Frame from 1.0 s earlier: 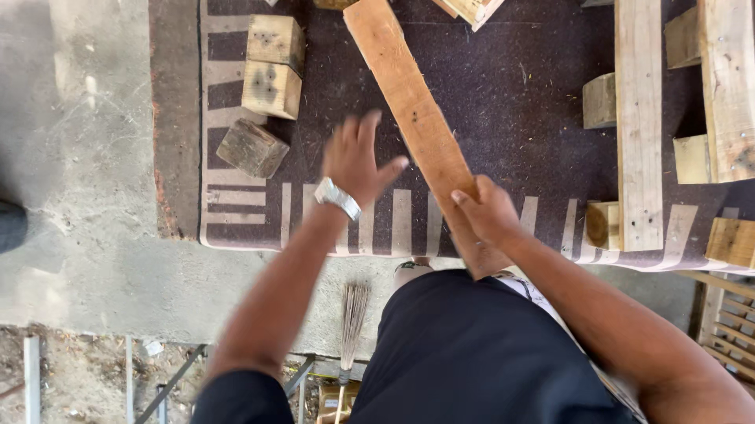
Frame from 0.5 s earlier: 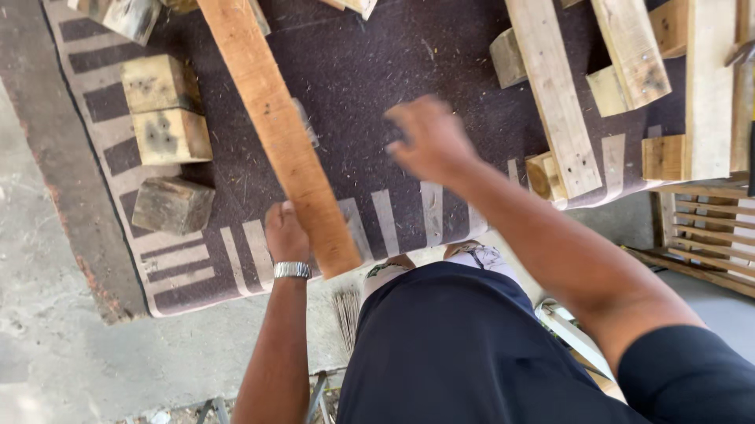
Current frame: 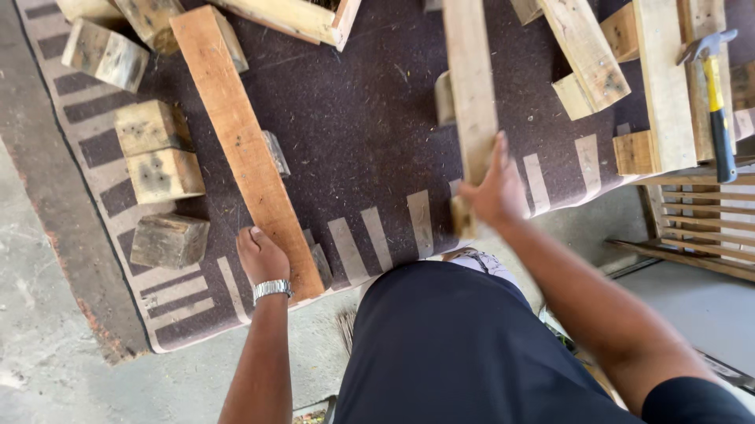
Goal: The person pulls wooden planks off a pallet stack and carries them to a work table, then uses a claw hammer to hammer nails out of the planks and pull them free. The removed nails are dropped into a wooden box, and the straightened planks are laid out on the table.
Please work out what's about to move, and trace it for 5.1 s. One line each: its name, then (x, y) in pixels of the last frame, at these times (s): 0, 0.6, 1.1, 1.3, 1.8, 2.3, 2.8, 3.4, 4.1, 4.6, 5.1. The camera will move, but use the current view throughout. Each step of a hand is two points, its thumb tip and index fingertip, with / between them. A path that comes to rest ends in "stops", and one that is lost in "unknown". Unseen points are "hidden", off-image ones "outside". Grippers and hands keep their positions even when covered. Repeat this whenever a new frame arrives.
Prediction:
pale plank with blocks: (472, 85) (431, 103) (434, 104) (431, 107) (431, 108) (400, 133) (448, 117) (549, 80) (555, 69) stops
dark-stained yellowish plank with blocks: (578, 29) (578, 29) (604, 16) (588, 30) (573, 69) (554, 88) (498, 144) (464, 136) (449, 135) (496, 230) (438, 149)
left hand: (254, 227)/(260, 230) (286, 227)/(269, 217) (471, 219)/(426, 207) (469, 219)/(422, 209) (460, 202)/(417, 199) (405, 215)/(399, 228) (456, 223)/(443, 230) (478, 183)/(411, 175) (458, 209)/(402, 191) (397, 296)/(417, 220) (277, 18)/(252, 19)
right hand: (459, 181)/(510, 129) (450, 207)/(469, 154) (557, 92)/(606, 22) (519, 156)/(568, 98) (530, 159)/(528, 144) (506, 162)/(503, 144) (483, 181)/(476, 183) (550, 133)/(556, 109) (572, 134)/(584, 109) (527, 233)/(489, 183) (487, 219)/(494, 183)

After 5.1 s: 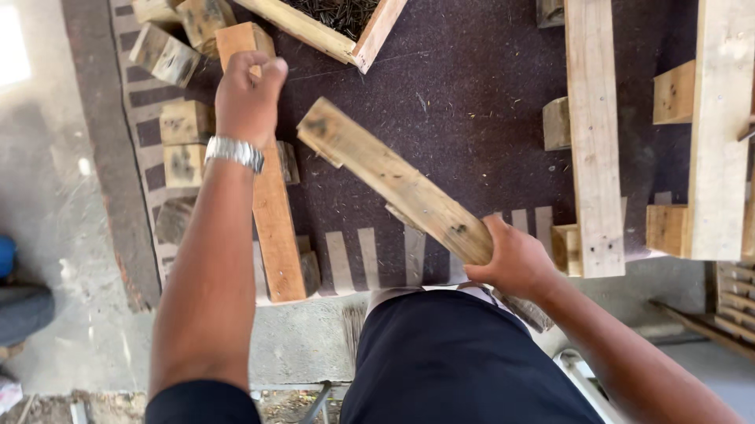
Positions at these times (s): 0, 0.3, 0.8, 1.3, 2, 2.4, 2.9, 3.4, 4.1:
dark-stained yellowish plank with blocks: (415, 198) (424, 192) (432, 166) (403, 101) (400, 119) (397, 118) (388, 123) (382, 131) (380, 135)
wooden box of nails: (330, 18) outside outside outside stops
left hand: (283, 58)/(267, 52) (313, 14)/(322, 48) outside (361, 25)/(351, 12) (411, 144)/(376, 130) (407, 143)/(372, 127) (401, 153)/(367, 141) (399, 160)/(362, 150) (396, 164)/(362, 154)
right hand: (468, 268)/(488, 233) (452, 277)/(487, 245) (436, 252)/(478, 229) (398, 183)/(436, 169) outside outside outside unknown

